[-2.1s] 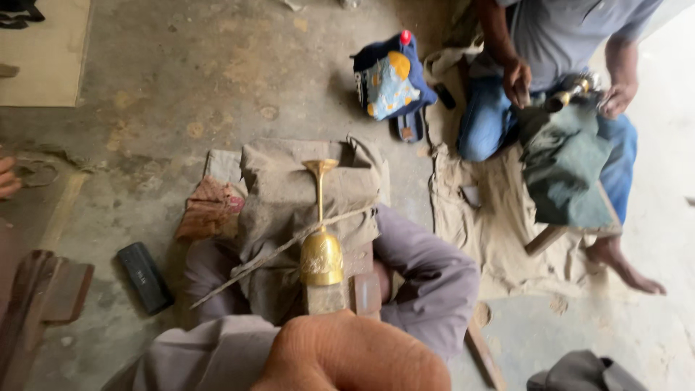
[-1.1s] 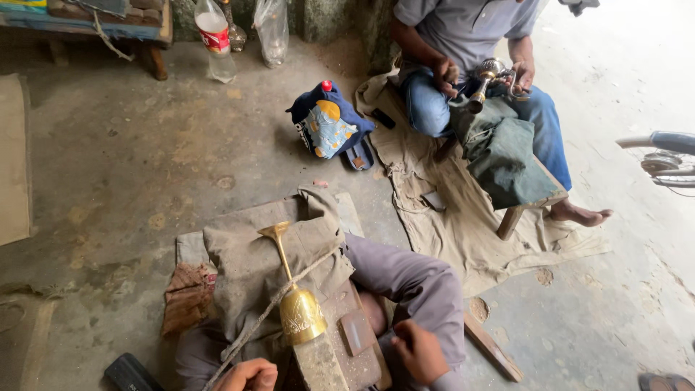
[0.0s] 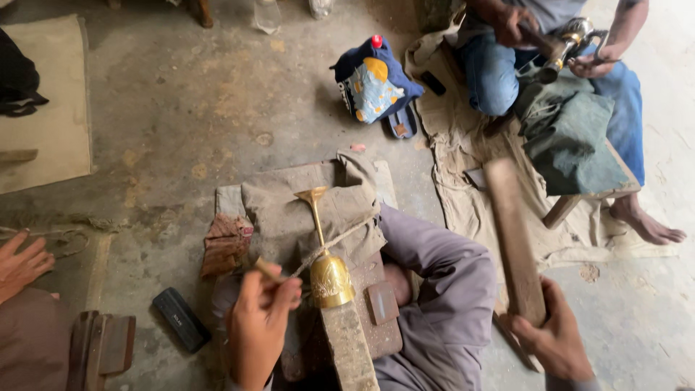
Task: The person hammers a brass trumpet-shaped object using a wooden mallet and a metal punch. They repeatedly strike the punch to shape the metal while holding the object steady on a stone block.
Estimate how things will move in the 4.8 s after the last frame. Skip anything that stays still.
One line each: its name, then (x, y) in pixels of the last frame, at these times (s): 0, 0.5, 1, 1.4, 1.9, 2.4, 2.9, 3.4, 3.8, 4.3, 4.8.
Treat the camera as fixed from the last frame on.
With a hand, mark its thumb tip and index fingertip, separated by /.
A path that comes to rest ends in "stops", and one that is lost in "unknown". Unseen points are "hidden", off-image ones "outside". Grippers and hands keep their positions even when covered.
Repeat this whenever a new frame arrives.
wooden bar mallet: (517, 250) (471, 241) (479, 256) (478, 244) (443, 195) (432, 199) (427, 182) (423, 171) (429, 197) (439, 206) (472, 280)
metal punch: (276, 275) (333, 239) (332, 238) (350, 244) (356, 247) (355, 245) (352, 241) (349, 241) stops
left hand: (291, 282)/(283, 275) (347, 254)/(337, 230) (349, 248)/(338, 226) (364, 255)/(350, 234) (366, 261)/(358, 237) (366, 258)/(356, 241) (363, 255)/(351, 243) (360, 252)/(347, 245) (361, 252)/(350, 243) (359, 252)/(351, 242) (357, 250)/(351, 236)
right hand: (507, 313)/(525, 272) (458, 280)/(464, 255) (463, 283)/(469, 267) (464, 271)/(468, 245) (455, 227)/(449, 194) (452, 212)/(434, 188) (445, 213)/(434, 182) (429, 208)/(418, 170) (440, 202)/(420, 182) (441, 201)/(430, 193) (461, 299)/(472, 275)

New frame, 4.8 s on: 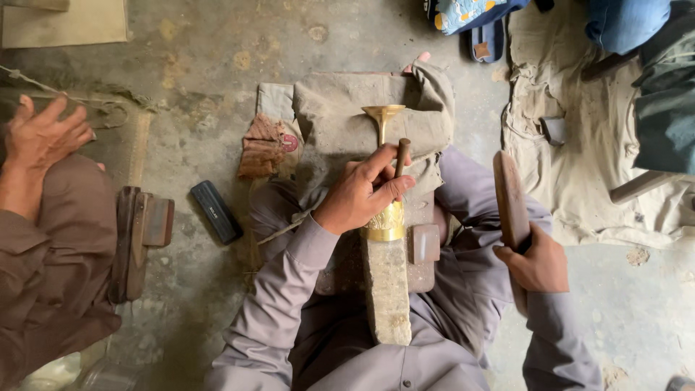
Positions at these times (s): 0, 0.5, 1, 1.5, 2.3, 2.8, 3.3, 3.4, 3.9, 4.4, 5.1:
wooden bar mallet: (516, 228) (532, 213) (528, 97) (533, 117) (498, 103) (494, 99) (467, 101) (457, 76) (464, 112) (443, 96) (439, 84)
metal punch: (401, 164) (388, 147) (399, 160) (395, 161) (393, 155) (389, 160) (389, 154) (389, 156) (389, 159) (389, 162) (386, 163)
left hand: (412, 179)/(408, 161) (403, 164)/(392, 150) (414, 178)/(401, 159) (409, 171)/(398, 161) (407, 171)/(400, 156) (405, 172)/(394, 163) (404, 169)/(396, 161) (403, 170)/(395, 161) stops
right hand: (498, 245)/(517, 222) (511, 231)/(527, 216) (520, 137)/(521, 105) (532, 114)/(524, 89) (523, 127)/(514, 109) (483, 113)/(497, 77) (464, 105)/(454, 80) (459, 107)/(451, 81) (459, 105)/(447, 81) (467, 116)/(456, 100) (454, 122)/(451, 96)

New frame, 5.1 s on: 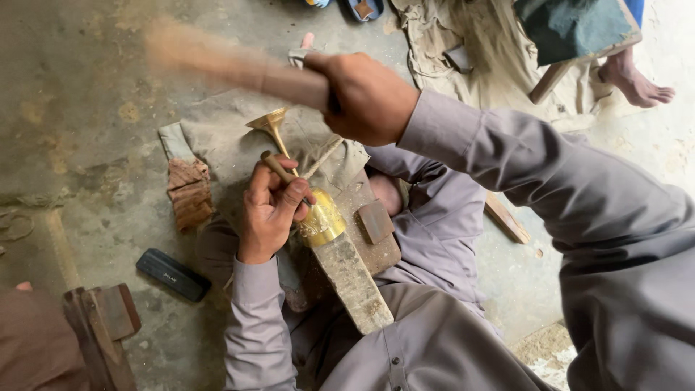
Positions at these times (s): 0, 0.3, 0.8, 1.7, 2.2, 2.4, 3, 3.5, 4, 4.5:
wooden bar mallet: (293, 85) (322, 112) (318, 104) (364, 95) (342, 86) (349, 102) (345, 109) (318, 90) (319, 77) (316, 97)
left hand: (302, 181)/(296, 166) (302, 182)/(295, 166) (302, 183)/(296, 168) (291, 182)/(284, 169) (303, 185)/(297, 174) (304, 184)/(297, 173) (304, 186)/(299, 171) (302, 189)/(299, 173) (304, 192)/(300, 176) (304, 195)/(300, 178)
right hand: (326, 114)/(311, 91) (326, 102)/(309, 85) (330, 99)/(317, 88) (390, 117)/(363, 72) (344, 133)/(328, 80) (370, 103)/(345, 83) (364, 102)/(341, 87) (339, 112)/(318, 87) (333, 110)/(303, 78) (339, 115)/(306, 85)

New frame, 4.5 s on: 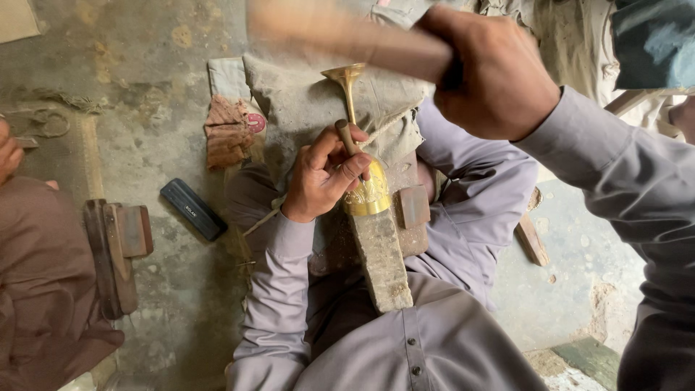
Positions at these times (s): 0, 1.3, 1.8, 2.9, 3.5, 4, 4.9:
wooden bar mallet: (418, 56) (440, 96) (455, 76) (458, 77) (479, 125) (510, 200) (512, 154)
metal punch: (350, 146) (354, 150) (364, 157) (366, 157) (363, 161) (282, 222) (399, 149)
left hand: (366, 161)/(363, 141) (370, 164)/(371, 147) (378, 175)/(379, 158) (380, 176)/(381, 157) (372, 176)/(372, 162) (290, 219)/(286, 209) (401, 168)/(390, 141)
right hand: (435, 83)/(414, 40) (470, 103)/(452, 71) (449, 115)/(441, 91) (460, 118)/(454, 91) (490, 127)/(486, 109) (487, 212)/(497, 205) (493, 184)/(513, 158)

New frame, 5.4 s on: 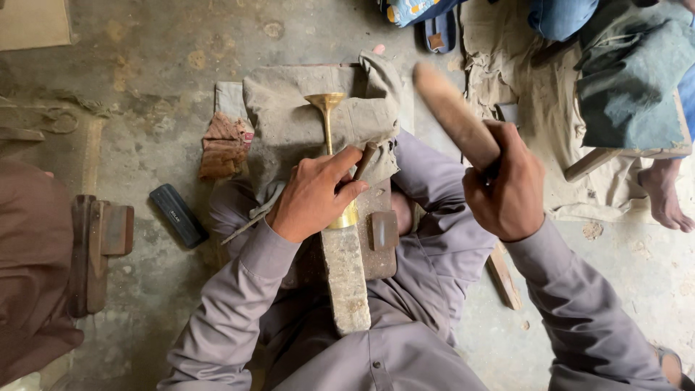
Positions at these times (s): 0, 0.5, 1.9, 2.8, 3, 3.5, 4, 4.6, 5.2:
wooden bar mallet: (476, 141) (475, 157) (482, 134) (452, 128) (466, 112) (457, 121) (467, 114) (430, 207) (460, 176)
metal punch: (364, 164) (335, 160) (349, 149) (380, 159) (381, 159) (378, 160) (377, 159) (308, 132) (345, 143)
left hand: (368, 186)/(357, 161) (350, 183)/(341, 161) (360, 169)/(351, 155) (381, 181)/(376, 152) (382, 183)/(375, 155) (381, 181)/(370, 157) (382, 182)/(370, 157) (327, 142)/(315, 134) (359, 162)/(347, 145)
right hand: (480, 164)/(483, 124) (483, 175)/(483, 137) (469, 174)/(498, 157) (448, 175)/(448, 140) (443, 165)/(449, 146) (448, 166)/(454, 129) (448, 158)/(453, 139) (436, 196)/(432, 175) (470, 191)/(478, 173)

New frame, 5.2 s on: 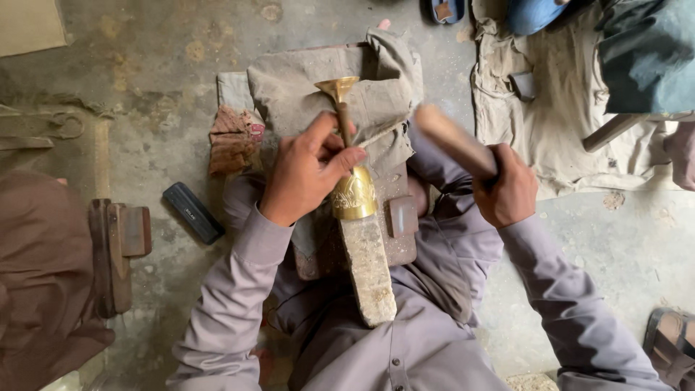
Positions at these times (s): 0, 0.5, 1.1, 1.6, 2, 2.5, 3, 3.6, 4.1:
wooden bar mallet: (469, 155) (483, 106) (457, 111) (462, 98) (457, 103) (464, 104) (478, 80) (458, 118) (466, 76)
metal punch: (346, 130) (381, 140) stops
left hand: (363, 149)/(350, 132) (387, 161)/(372, 135) (389, 165)/(373, 140) (390, 161)/(373, 137) (389, 164)/(376, 137) (390, 170)/(372, 147) (388, 163)/(373, 138) stops
right hand: (480, 171)/(489, 151) (477, 145)/(494, 110) (471, 135)/(471, 113) (475, 130)/(480, 97) (479, 130)/(475, 102) (473, 137)/(476, 108) (464, 130)/(481, 97) (488, 130)/(475, 116) (457, 122)/(460, 85)

